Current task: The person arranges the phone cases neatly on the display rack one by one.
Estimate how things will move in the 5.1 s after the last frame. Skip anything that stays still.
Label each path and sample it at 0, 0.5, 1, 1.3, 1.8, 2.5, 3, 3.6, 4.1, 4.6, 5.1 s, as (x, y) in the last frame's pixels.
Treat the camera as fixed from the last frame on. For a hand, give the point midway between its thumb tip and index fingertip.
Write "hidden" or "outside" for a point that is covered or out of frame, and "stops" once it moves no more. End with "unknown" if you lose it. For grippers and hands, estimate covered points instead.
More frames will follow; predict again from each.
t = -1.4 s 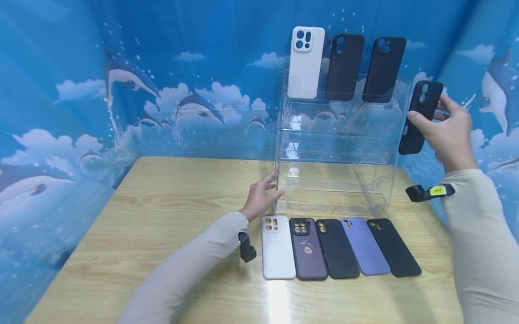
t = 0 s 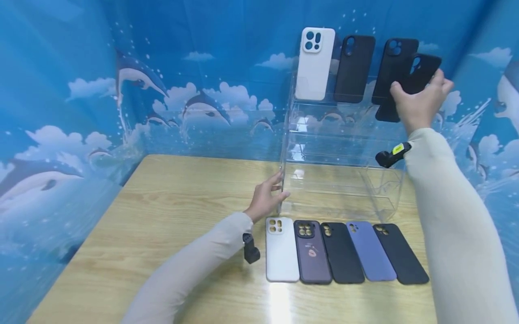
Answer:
black phone case: (409, 88) (397, 102) (394, 105) stops
right hand: (420, 73) (406, 85) (403, 90) (404, 90) (409, 89) (423, 141) (416, 204) (395, 232) (393, 233) stops

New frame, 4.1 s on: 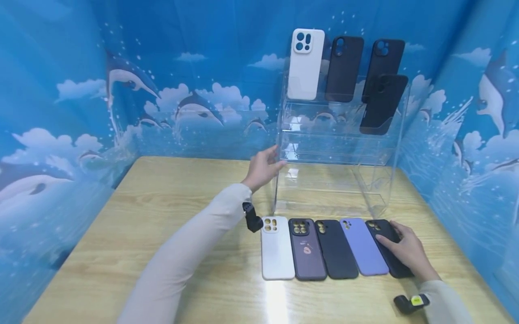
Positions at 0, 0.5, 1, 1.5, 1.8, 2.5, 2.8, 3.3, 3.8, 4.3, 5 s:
black phone case: (390, 248) (390, 248) (391, 248) (398, 248) (405, 237) (395, 181) (379, 151) (362, 114) (357, 93) (347, 95) (343, 102)
right hand: (384, 229) (382, 229) (382, 229) (388, 228) (400, 215) (397, 156) (382, 126) (367, 87) (367, 67) (355, 70) (347, 78)

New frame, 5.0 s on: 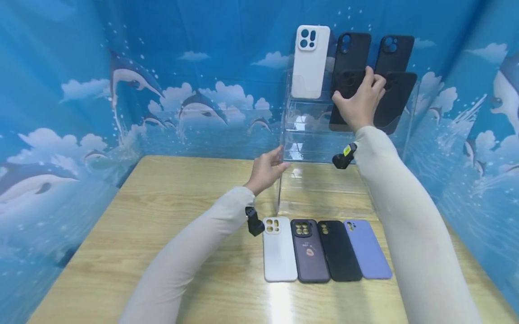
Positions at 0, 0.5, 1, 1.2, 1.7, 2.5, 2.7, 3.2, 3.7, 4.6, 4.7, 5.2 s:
lavender phone case: (367, 249) (367, 249) (367, 249) (367, 249) (367, 249) (367, 249) (367, 249) (367, 249) (367, 249) (370, 249) (370, 250) (377, 242)
right hand: (353, 76) (351, 79) (353, 81) (356, 85) (373, 122) (375, 190) (371, 205) (367, 223) (360, 229) (362, 229) (362, 229) (368, 215)

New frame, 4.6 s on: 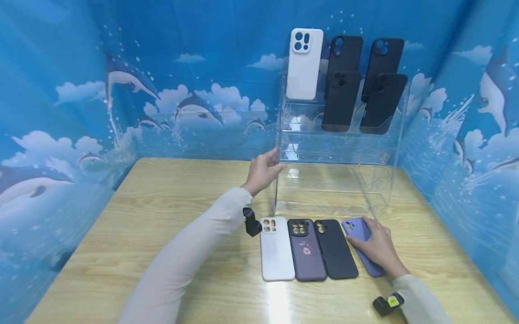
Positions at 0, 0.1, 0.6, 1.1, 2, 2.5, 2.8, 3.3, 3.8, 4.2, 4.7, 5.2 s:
lavender phone case: (365, 247) (365, 248) (371, 239) (364, 194) (339, 118) (329, 85) (322, 78) (308, 85) (301, 99) stops
right hand: (357, 227) (357, 228) (363, 213) (361, 168) (345, 90) (336, 57) (331, 51) (315, 60) (305, 73) stops

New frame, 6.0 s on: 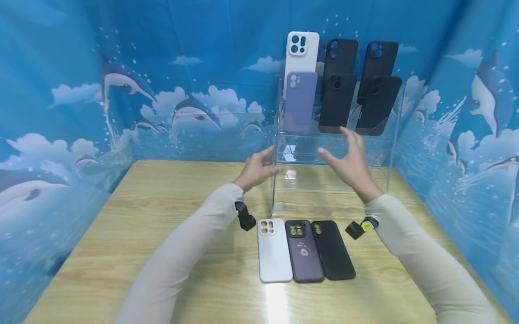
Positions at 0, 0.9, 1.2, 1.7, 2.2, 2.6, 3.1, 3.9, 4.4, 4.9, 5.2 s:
black phone case: (333, 249) (333, 249) (333, 249) (333, 249) (335, 249) (336, 249) (344, 235) (378, 161) (386, 130) (383, 118) (380, 121)
right hand: (330, 136) (325, 220) (323, 226) (323, 229) (326, 229) (327, 230) (335, 210) (383, 134) (394, 102) (393, 92) (389, 96)

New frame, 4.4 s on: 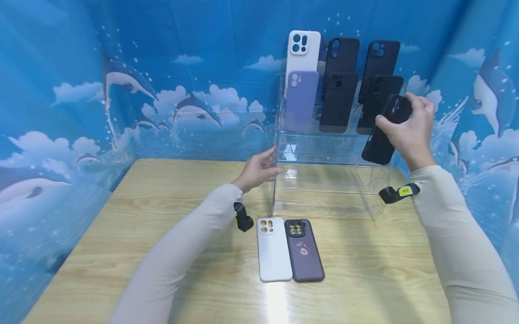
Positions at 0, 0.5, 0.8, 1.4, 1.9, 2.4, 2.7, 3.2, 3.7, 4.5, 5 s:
black phone case: (387, 130) (384, 118) (382, 121) (379, 130) (378, 132) (375, 136) stops
right hand: (395, 102) (394, 92) (390, 96) (384, 107) (381, 108) (378, 113) (376, 112) (377, 112) (361, 131) (307, 222) (295, 230)

